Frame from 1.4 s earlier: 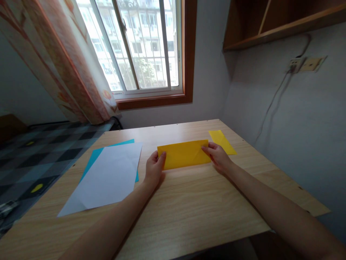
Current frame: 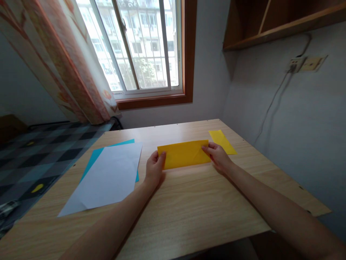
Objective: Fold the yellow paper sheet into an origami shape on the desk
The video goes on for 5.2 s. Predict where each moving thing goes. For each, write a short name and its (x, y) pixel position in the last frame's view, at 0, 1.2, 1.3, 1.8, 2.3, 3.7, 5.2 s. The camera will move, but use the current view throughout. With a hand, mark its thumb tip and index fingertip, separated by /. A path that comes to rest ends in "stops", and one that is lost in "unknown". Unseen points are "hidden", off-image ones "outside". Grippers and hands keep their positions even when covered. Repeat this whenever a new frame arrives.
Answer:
folded yellow paper sheet: (184, 155) (184, 154) (184, 154) (184, 154) (184, 155) (187, 166) (184, 165)
left hand: (167, 153)/(167, 153) (167, 153)/(167, 153) (167, 153)/(167, 154) (167, 152)/(167, 154) (166, 153)/(166, 154) (175, 166)/(176, 170) (183, 175)/(179, 162)
right hand: (202, 148)/(200, 144) (202, 148)/(200, 144) (202, 148)/(200, 144) (202, 148)/(200, 144) (201, 149)/(199, 146) (201, 160)/(196, 158) (184, 160)/(182, 157)

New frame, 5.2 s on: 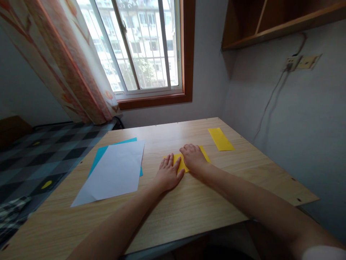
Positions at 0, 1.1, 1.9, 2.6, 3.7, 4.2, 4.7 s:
left hand: (184, 170)/(180, 158) (184, 170)/(179, 159) (169, 176)/(176, 161) (164, 177)/(176, 163) (170, 167)/(176, 162) (179, 179)/(178, 163) (175, 174)/(178, 169)
right hand: (184, 156)/(182, 154) (192, 158)/(187, 153) unknown

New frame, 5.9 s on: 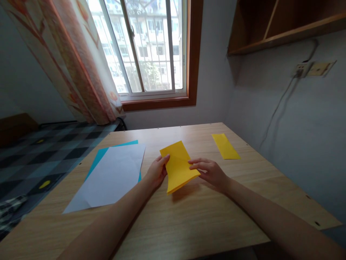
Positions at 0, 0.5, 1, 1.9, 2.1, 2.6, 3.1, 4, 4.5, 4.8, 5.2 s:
folded yellow paper sheet: (178, 166) (178, 160) (181, 162) (182, 162) (184, 165) (186, 168) (187, 168) (182, 162) (184, 157) stops
left hand: (171, 156)/(173, 154) (173, 157)/(174, 156) (179, 164)/(179, 159) (177, 159)/(179, 157) (179, 160)/(180, 159) (181, 163)/(182, 161) (181, 162)/(182, 162) (176, 158)/(176, 159) (178, 158)/(178, 154) (187, 166)/(182, 159) (186, 167)/(182, 162)
right hand: (196, 170)/(190, 170) (193, 166)/(193, 170) (194, 164)/(193, 165) (194, 164)/(197, 159) (195, 161)/(194, 158) (195, 161)/(195, 161) (195, 160)/(195, 162) (192, 164)/(194, 170) (195, 160)/(197, 167) stops

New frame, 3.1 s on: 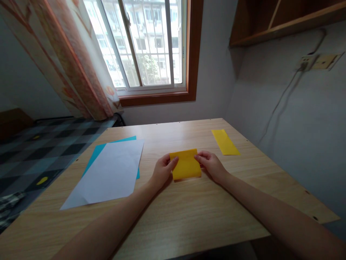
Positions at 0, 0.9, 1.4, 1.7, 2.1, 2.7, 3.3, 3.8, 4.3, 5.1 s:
folded yellow paper sheet: (185, 164) (181, 158) (183, 153) (185, 151) (184, 152) (185, 149) (187, 151) (186, 151) (184, 151) (181, 148)
left hand: (180, 158)/(181, 159) (175, 154)/(175, 155) (177, 154)/(177, 150) (185, 163)/(181, 155) (185, 163)/(181, 158) (185, 162)/(180, 157) (187, 164)/(182, 158) (188, 166)/(180, 157) (185, 165)/(177, 157) (183, 162)/(174, 154)
right hand: (194, 156)/(194, 158) (191, 160)/(192, 166) (194, 156)/(196, 163) (195, 155)/(197, 162) (194, 155)/(196, 162) (192, 157)/(191, 162) (187, 164)/(190, 168) (187, 164)/(190, 168) (189, 162)/(191, 166) (192, 158)/(194, 164)

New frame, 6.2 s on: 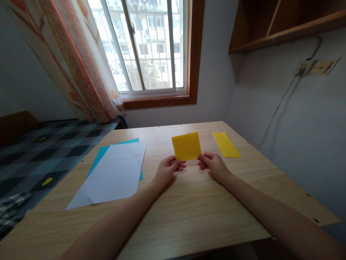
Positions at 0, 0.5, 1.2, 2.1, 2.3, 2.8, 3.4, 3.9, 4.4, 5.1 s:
folded yellow paper sheet: (187, 147) (189, 149) (185, 153) (187, 149) (187, 150) (185, 153) (186, 153) (188, 159) (186, 159) (189, 160)
left hand: (184, 160)/(183, 159) (184, 162)/(183, 161) (187, 165)/(183, 163) (183, 160)/(181, 162) (182, 159)/(181, 161) (182, 159)/(183, 159) (183, 159)/(183, 160) (177, 154)/(184, 155) (180, 160)/(178, 154) (175, 156)/(175, 152)
right hand: (198, 155)/(199, 160) (195, 159)/(195, 161) (193, 162)/(193, 164) (196, 157)/(196, 160) (196, 158)/(195, 160) (196, 160)/(196, 146) (199, 158)/(197, 152) (201, 159)/(201, 156) (202, 156)/(199, 156) (203, 156)/(202, 152)

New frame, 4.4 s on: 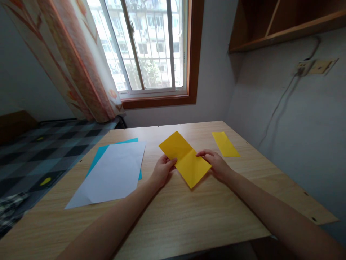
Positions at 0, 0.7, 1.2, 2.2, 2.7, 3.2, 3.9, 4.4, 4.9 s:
folded yellow paper sheet: (185, 159) (189, 159) (193, 152) (183, 164) (183, 164) (187, 168) (192, 174) stops
left hand: (179, 160)/(177, 154) (175, 155)/(174, 152) (173, 155)/(173, 147) (180, 172)/(186, 167) (178, 170)/(184, 162) (186, 178)/(190, 169) (191, 184)/(194, 178) (192, 183)/(194, 176) (192, 185)/(191, 174)
right hand: (201, 156)/(198, 156) (202, 155)/(201, 152) (203, 156)/(202, 151) (201, 175)/(194, 167) (204, 175)/(193, 171) (203, 173)/(199, 172) (201, 163)/(198, 164) (199, 159)/(198, 161) (198, 160)/(199, 161)

